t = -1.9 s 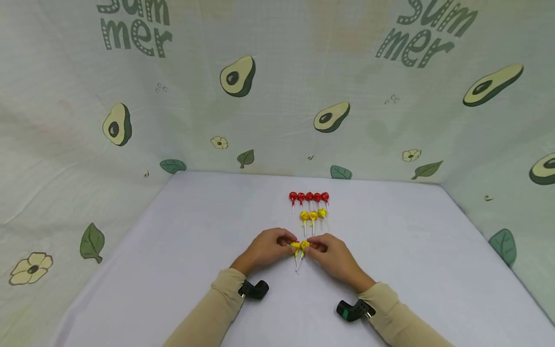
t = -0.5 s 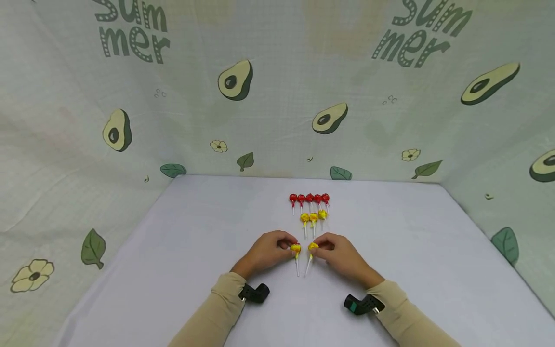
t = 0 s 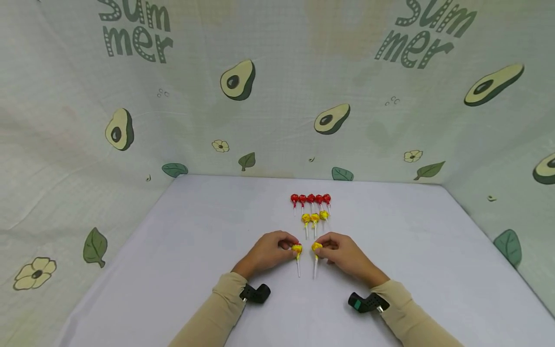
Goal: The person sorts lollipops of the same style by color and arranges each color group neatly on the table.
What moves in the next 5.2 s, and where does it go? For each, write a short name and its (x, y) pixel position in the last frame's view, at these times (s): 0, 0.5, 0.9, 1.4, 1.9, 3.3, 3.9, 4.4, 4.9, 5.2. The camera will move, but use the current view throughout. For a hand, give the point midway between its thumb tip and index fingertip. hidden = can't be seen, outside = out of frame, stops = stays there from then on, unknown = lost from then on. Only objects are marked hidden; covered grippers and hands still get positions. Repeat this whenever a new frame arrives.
yellow lollipop: (317, 251) (323, 248) (326, 244) (330, 240) (333, 236) (335, 219) stops
right hand: (319, 251) (324, 247) (328, 244) (332, 239) (334, 235) (337, 215) stops

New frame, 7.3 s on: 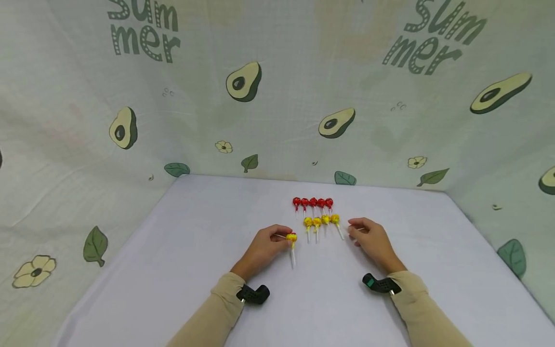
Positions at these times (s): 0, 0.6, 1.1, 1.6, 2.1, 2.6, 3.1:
yellow lollipop: (292, 240) (292, 238) (296, 230) (295, 223) (296, 222) (298, 222) hidden
left hand: (294, 240) (295, 238) (297, 229) (297, 222) stops
right hand: (352, 227) (353, 237) stops

